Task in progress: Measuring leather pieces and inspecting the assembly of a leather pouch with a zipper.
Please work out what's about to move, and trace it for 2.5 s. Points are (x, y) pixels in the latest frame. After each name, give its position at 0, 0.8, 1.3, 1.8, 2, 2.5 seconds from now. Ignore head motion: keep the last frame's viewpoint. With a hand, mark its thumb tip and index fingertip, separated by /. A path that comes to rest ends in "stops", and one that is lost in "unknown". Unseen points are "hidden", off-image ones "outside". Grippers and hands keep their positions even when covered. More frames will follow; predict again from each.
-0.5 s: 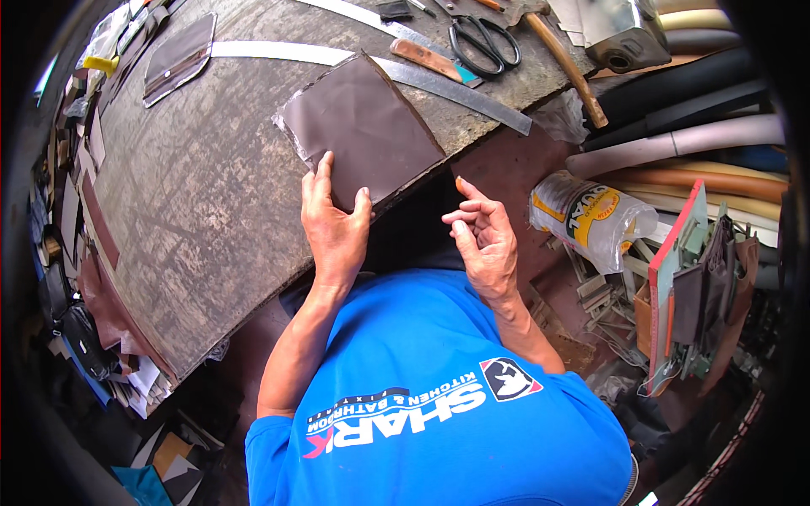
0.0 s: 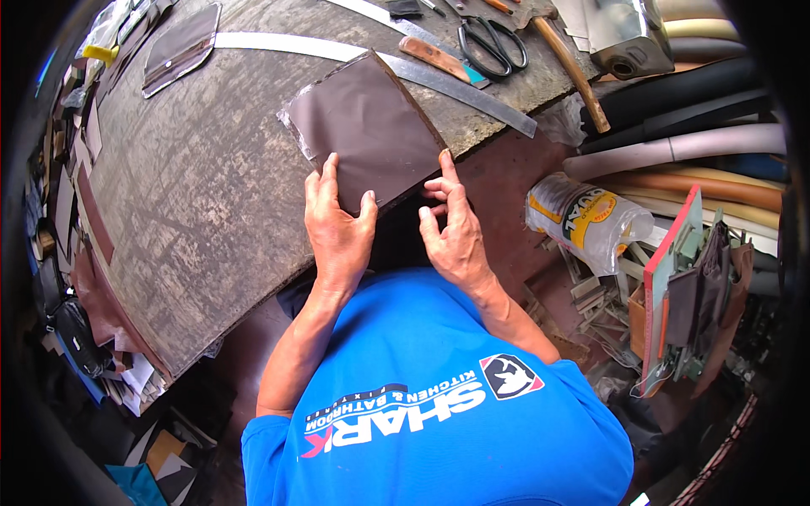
left hand: (364, 193)/(336, 154) (308, 157)/(289, 126) (315, 143)/(277, 114) (324, 133)/(293, 122) (324, 122)/(292, 109) (314, 106)/(268, 86)
right hand: (427, 213)/(446, 161) (386, 259)/(382, 244) (457, 194)/(455, 181) (471, 204)/(471, 202) (475, 208)/(474, 199) (421, 89)/(404, 77)

